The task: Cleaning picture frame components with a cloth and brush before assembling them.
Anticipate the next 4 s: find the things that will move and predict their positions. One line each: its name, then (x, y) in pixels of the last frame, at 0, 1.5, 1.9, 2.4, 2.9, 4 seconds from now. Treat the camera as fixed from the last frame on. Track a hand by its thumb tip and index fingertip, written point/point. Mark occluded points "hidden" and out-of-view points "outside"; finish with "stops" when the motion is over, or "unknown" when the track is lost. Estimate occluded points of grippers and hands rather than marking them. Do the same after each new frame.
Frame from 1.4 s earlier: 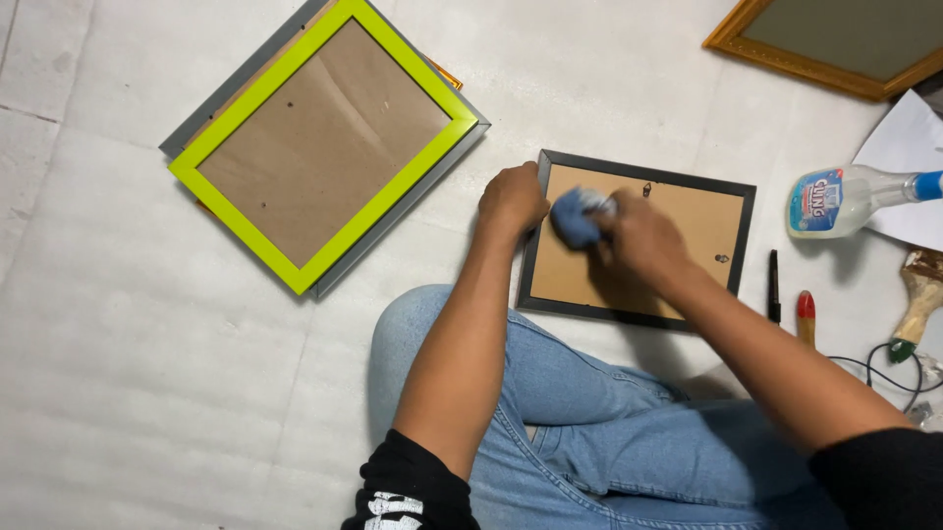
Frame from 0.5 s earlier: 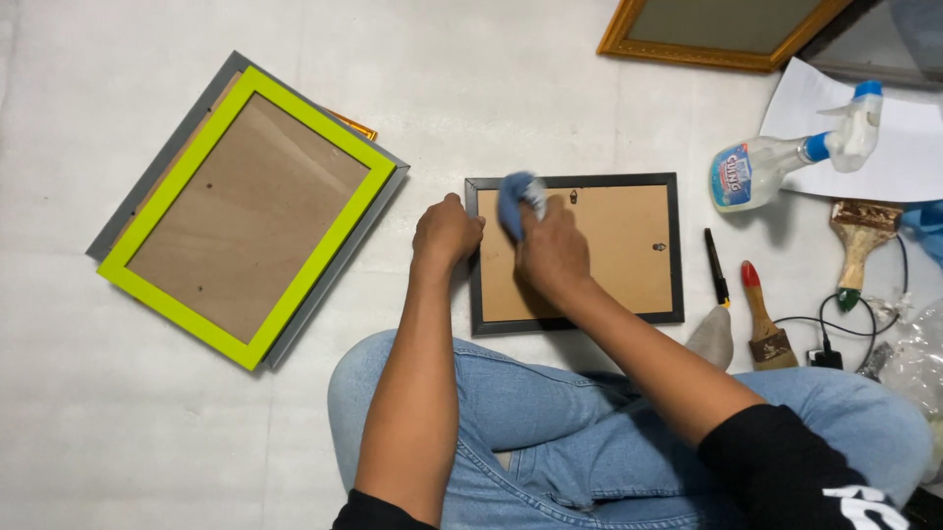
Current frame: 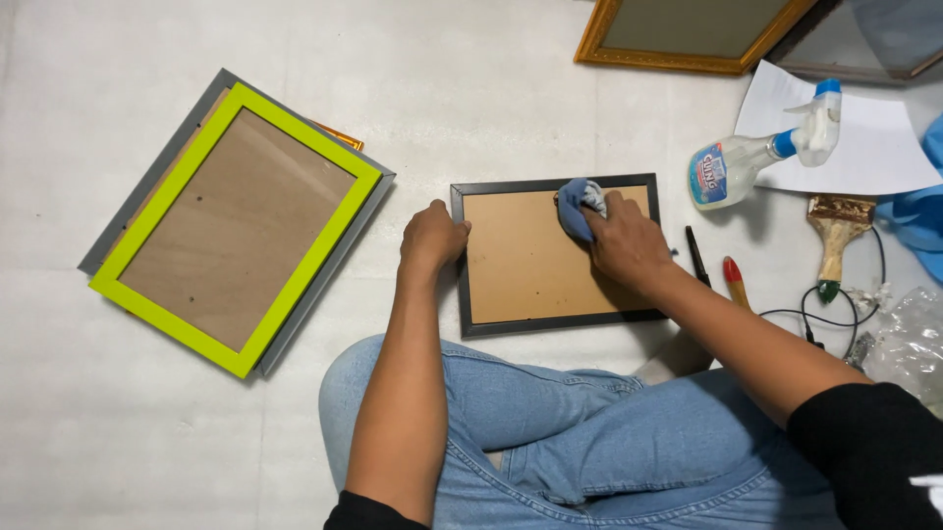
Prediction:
pink picture frame with black back: (558, 255) (553, 262) (552, 260) (552, 260) (555, 262) (533, 247)
blue cleaning cloth: (581, 208) (641, 277) (492, 286) (485, 259) (669, 246) (749, 272)
left hand: (465, 227)/(440, 219) (462, 232)/(437, 226) (460, 233)/(436, 223) (459, 235)/(436, 225) (463, 232)/(439, 230) (462, 227)/(421, 235)
right hand: (593, 233)/(587, 208) (647, 316)/(656, 296) (512, 315)/(505, 292) (508, 285)/(503, 267) (678, 276)/(682, 265) (622, 232)/(632, 235)

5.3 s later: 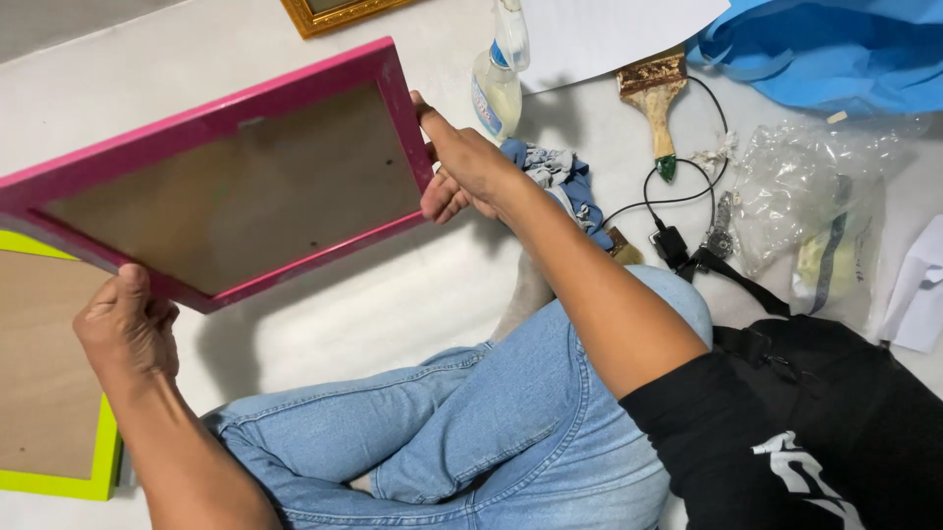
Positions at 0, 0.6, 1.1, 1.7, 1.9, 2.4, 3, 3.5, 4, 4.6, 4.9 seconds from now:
pink picture frame with black back: (236, 188) (314, 212) (355, 231) (358, 229) (353, 228) (343, 232) stops
blue cleaning cloth: (560, 185) (560, 185) (560, 185) (426, 229) (339, 244) (244, 234) (355, 232) (327, 214) (326, 187) (356, 271) (364, 240)
left hand: (126, 267)/(136, 302) (236, 267)/(237, 279) (283, 272)/(270, 313) (281, 275)/(259, 271) (281, 269)/(259, 260) (265, 273)/(254, 258) (259, 269)/(232, 252) (261, 271)/(235, 245) stops
right hand: (420, 92)/(413, 182) (410, 181)/(446, 210) (440, 190)/(475, 179) (446, 210)/(450, 179) (367, 263)/(354, 217) (284, 244)/(248, 221) (386, 225)/(384, 200) (370, 189)/(370, 168) (401, 174)/(387, 145) (449, 272)/(423, 247) (444, 213)/(436, 183)

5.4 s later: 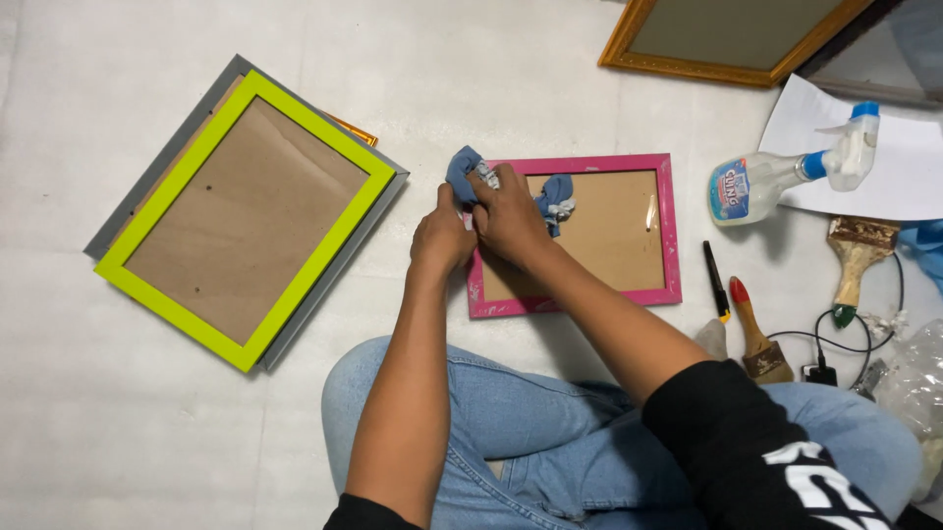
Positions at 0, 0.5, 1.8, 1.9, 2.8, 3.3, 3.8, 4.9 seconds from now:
pink picture frame with black back: (570, 236) (572, 237) (570, 240) (570, 238) (567, 234) (590, 205) (592, 186) (582, 197)
blue cleaning cloth: (513, 191) (604, 269) (743, 323) (774, 327) (833, 336) stops
left hand: (470, 230)/(454, 197) (478, 235)/(459, 197) (468, 242)/(454, 194) (467, 240)/(453, 193) (480, 202)/(461, 230) (444, 155)/(459, 183) (442, 157)/(454, 180) (451, 186)/(457, 150)
right hand: (480, 209)/(468, 177) (597, 280)/(584, 249) (733, 324)/(728, 313) (755, 333)/(751, 317) (655, 226)/(666, 220) (720, 200)/(697, 188) (706, 196)/(687, 181) (715, 207)/(711, 193)

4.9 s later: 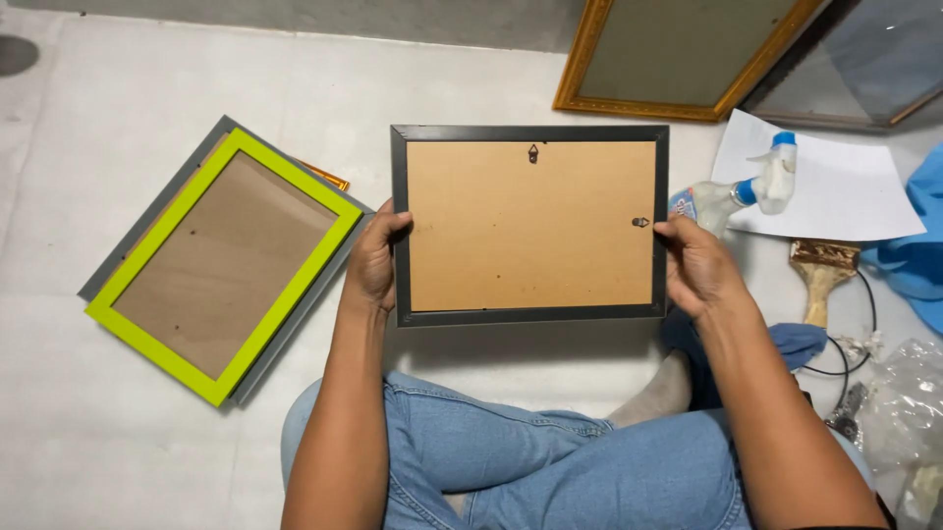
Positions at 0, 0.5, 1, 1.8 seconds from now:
right hand: (666, 230)/(660, 217) (672, 254)/(656, 192) (671, 255)/(658, 195) (658, 252)/(642, 207)

